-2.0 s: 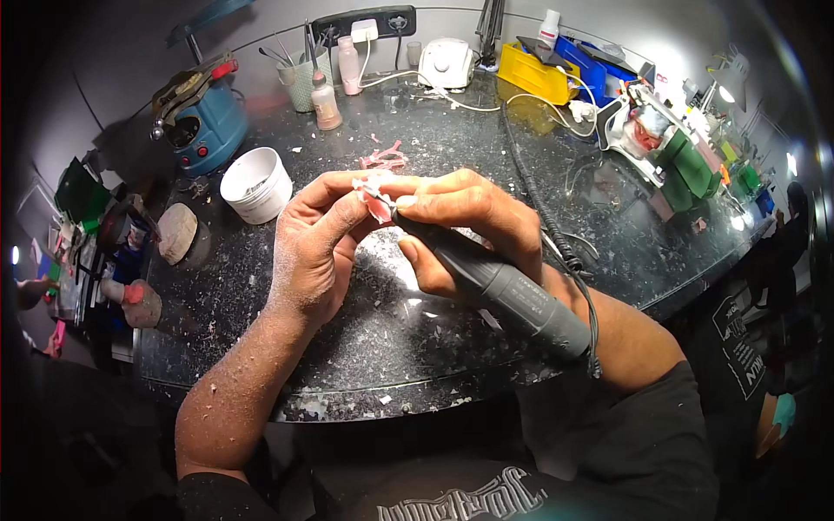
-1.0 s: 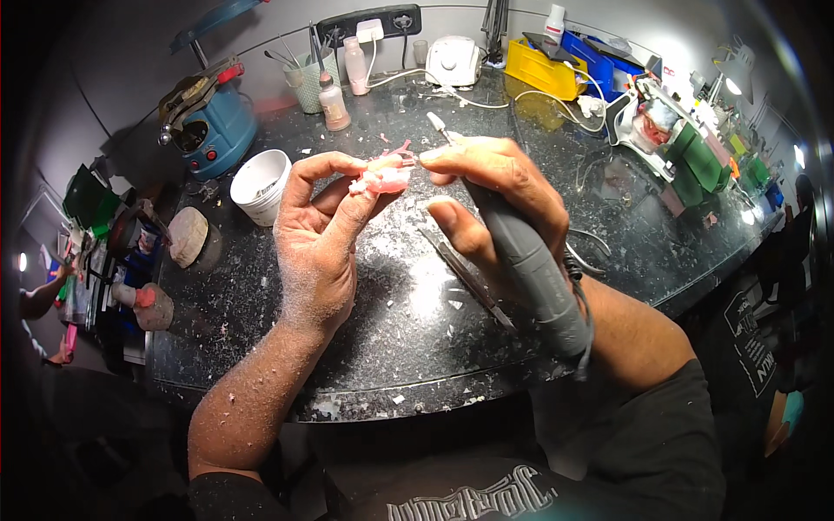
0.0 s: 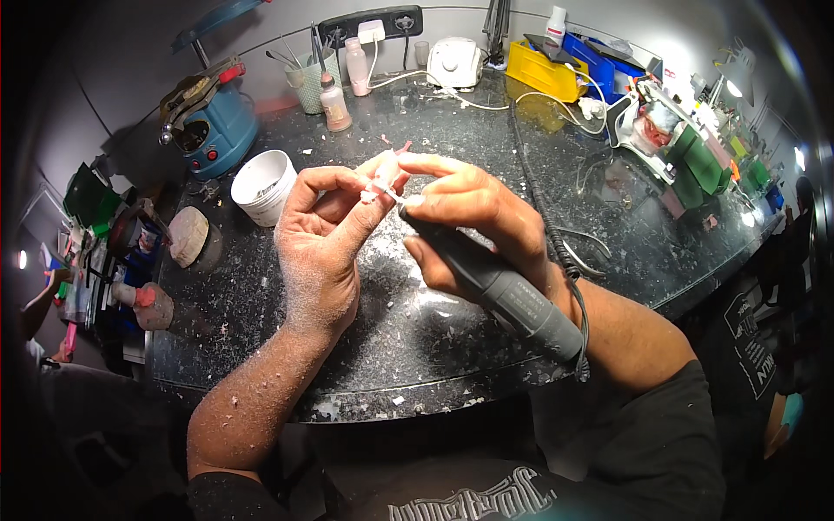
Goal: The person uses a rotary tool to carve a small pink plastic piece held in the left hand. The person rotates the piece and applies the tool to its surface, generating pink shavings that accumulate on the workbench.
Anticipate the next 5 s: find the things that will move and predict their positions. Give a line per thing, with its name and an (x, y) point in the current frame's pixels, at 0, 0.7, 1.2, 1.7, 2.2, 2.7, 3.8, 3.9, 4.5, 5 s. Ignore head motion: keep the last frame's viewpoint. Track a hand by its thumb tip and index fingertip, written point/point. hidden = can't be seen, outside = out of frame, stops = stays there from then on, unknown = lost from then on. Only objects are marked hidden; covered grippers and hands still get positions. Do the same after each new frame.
small pink denture piece: (382, 176) (399, 186) (401, 181) (398, 184) (387, 178) stops
gray corded rotary tool: (495, 281) (529, 244) (524, 250) (522, 252) (539, 241) (546, 232) (551, 236) (543, 246) (515, 268) (510, 275)
left hand: (376, 203)/(356, 181) (376, 204)/(366, 171) (376, 211)/(363, 156) (378, 210)/(366, 158) (369, 196)/(366, 147) (368, 197)/(363, 145) (378, 202)/(363, 162) (382, 205)/(361, 170) (381, 209)/(359, 184) (378, 210)/(360, 190)
right hand: (409, 246)/(414, 209) (427, 205)/(447, 147) (421, 216)/(448, 156) (416, 214)/(438, 165) (444, 202)/(421, 155) (445, 212)/(440, 176) (451, 208)/(448, 166) (443, 211)/(448, 166) (422, 242)/(426, 192) (417, 244)/(419, 203)

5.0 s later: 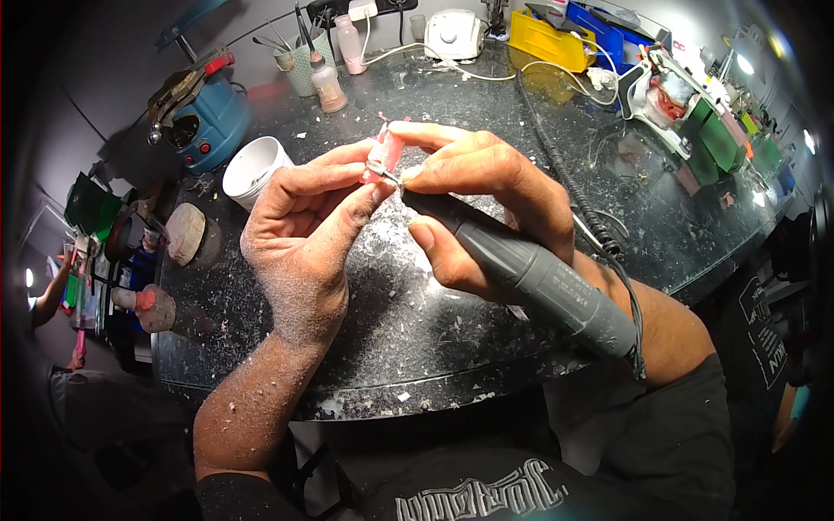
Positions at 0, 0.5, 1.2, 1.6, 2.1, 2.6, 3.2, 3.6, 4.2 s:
gray corded rotary tool: (521, 264) (525, 262) (518, 271) (520, 271) (527, 262) (528, 259) (521, 262) (538, 241) (519, 233)
left hand: (371, 193)/(349, 173) (371, 191)/(348, 166) (373, 195)/(348, 176) (374, 196)/(350, 178) (372, 190)/(355, 171) (372, 189)/(352, 164) (362, 183)/(342, 140) (362, 180)/(347, 136) (371, 180)/(368, 132)
right hand: (415, 231)/(413, 185) (426, 222)/(422, 177) (414, 230)/(417, 192) (416, 231)/(420, 190) (419, 218)/(423, 178) (421, 218)/(421, 184) (418, 221)/(422, 187) (425, 215)/(438, 140) (418, 192)/(420, 129)

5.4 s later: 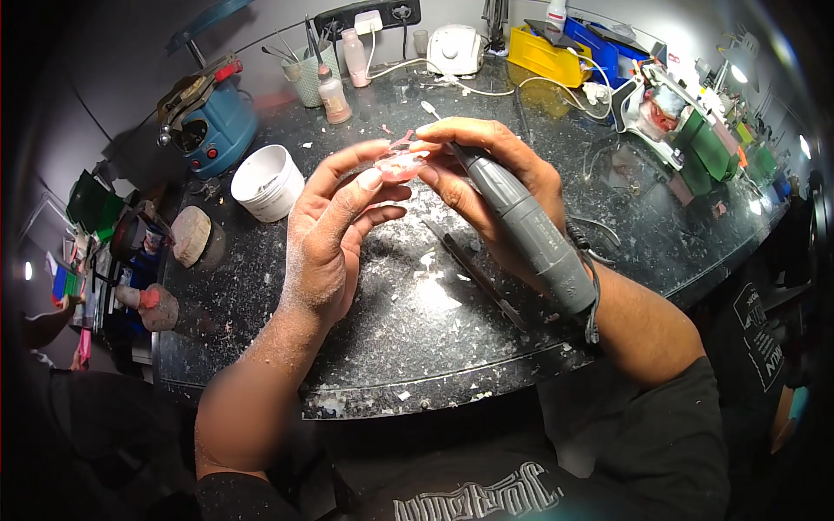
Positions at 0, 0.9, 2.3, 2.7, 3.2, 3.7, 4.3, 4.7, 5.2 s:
small pink denture piece: (400, 165) (406, 159) (384, 171) stops
gray corded rotary tool: (525, 225) (519, 222) (518, 242) (511, 250) (511, 256) stops
left hand: (364, 176)/(388, 157) (392, 197)/(376, 137) (370, 181)/(378, 168) (371, 184)/(377, 176) (370, 186)/(374, 176) (371, 187)/(375, 176) (370, 184)/(378, 173) (369, 180)/(384, 169) (370, 181)/(381, 164)
right hand: (427, 182)/(426, 133) (420, 189)/(418, 134) (430, 208)/(429, 164) (426, 212)/(422, 171) (423, 220)/(418, 177) (411, 234)/(418, 185) (416, 225)/(423, 178) stops

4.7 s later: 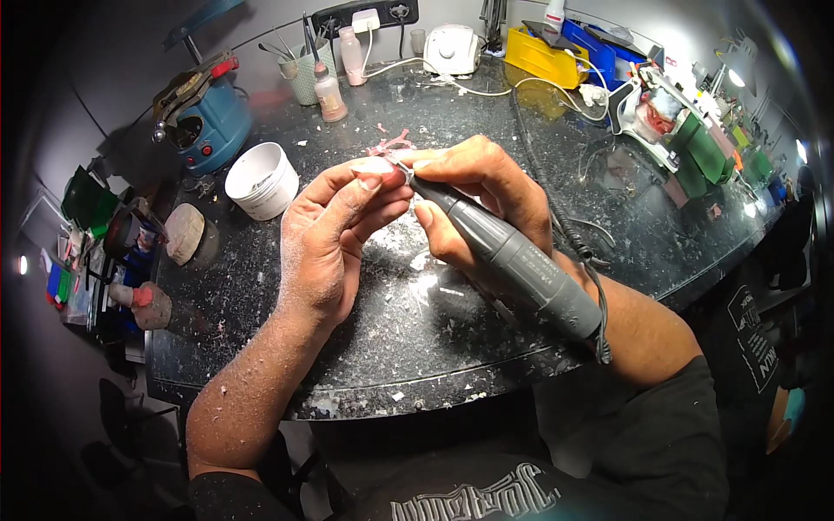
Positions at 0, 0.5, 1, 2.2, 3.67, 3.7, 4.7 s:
gray corded rotary tool: (509, 253) (508, 257) (507, 258) (510, 251) (496, 265) (496, 265) (493, 275)
right hand: (413, 222)/(420, 176) (412, 224)/(419, 179) (415, 221)/(419, 179) (416, 219)/(418, 171) (405, 235)/(412, 188) (404, 235)/(412, 189) (401, 252)/(402, 205)

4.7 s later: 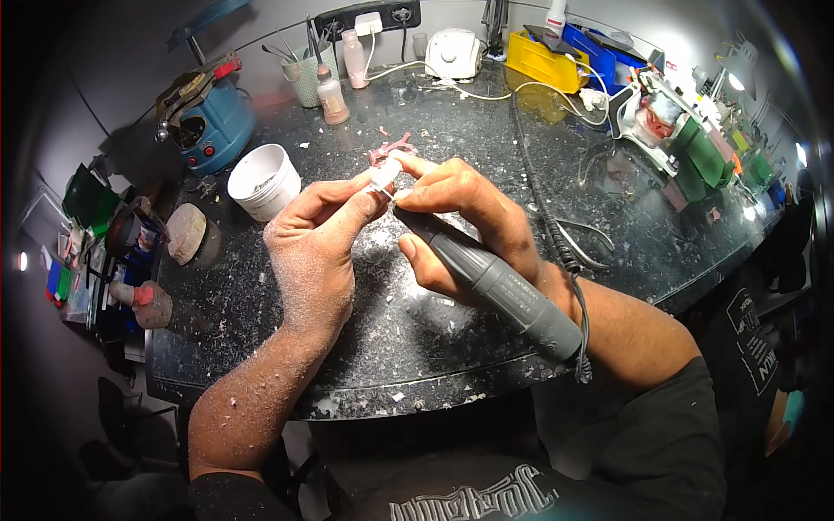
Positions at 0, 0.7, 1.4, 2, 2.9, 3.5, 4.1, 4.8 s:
small pink denture piece: (383, 177) (383, 176) (366, 171) (408, 191) (410, 169) (431, 199) (430, 182) (425, 179)
gray corded rotary tool: (493, 277) (492, 276) (550, 152) (489, 60) (499, 177) (526, 219) (531, 201) (531, 201)
left hand: (371, 194)/(371, 180) (373, 193)/(373, 178) (363, 181)/(358, 167) (406, 204)/(411, 171) (396, 165)/(403, 153) (425, 191)/(430, 188) (426, 174)/(431, 171) (426, 184)/(415, 178)
right hand: (403, 254)/(404, 207) (403, 251)/(407, 202) (480, 108)/(480, 98) (458, 46)/(462, 44) (421, 181)/(419, 154) (445, 194)/(441, 160) (456, 180)/(454, 147) (455, 177)/(451, 146)

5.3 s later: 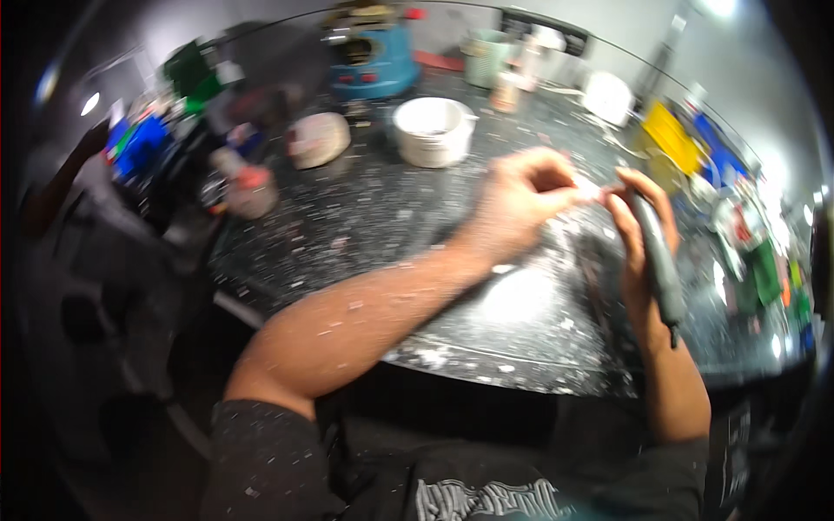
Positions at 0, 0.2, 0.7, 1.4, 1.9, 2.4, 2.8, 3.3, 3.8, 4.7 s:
gray corded rotary tool: (657, 257) (664, 271) (634, 280) (631, 283) (628, 281) (627, 283) (626, 283) (629, 283) (629, 287) (642, 277)
left hand: (587, 199)/(579, 190) (573, 193)/(567, 184) (565, 197)/(563, 185) (571, 203)/(566, 193) (570, 203)/(564, 194) (571, 207)/(563, 203) (572, 206)/(566, 204) (565, 202)/(562, 197) (560, 198)/(558, 194) (571, 204)/(568, 192)
right hand: (618, 206)/(622, 177) (616, 216)/(619, 180) (583, 235)/(602, 200) (586, 231)/(604, 198) (586, 226)/(604, 197) (584, 227)/(603, 198) (583, 229)/(603, 199) (582, 234)/(599, 204) (577, 237)/(596, 207) (597, 214)/(620, 185)

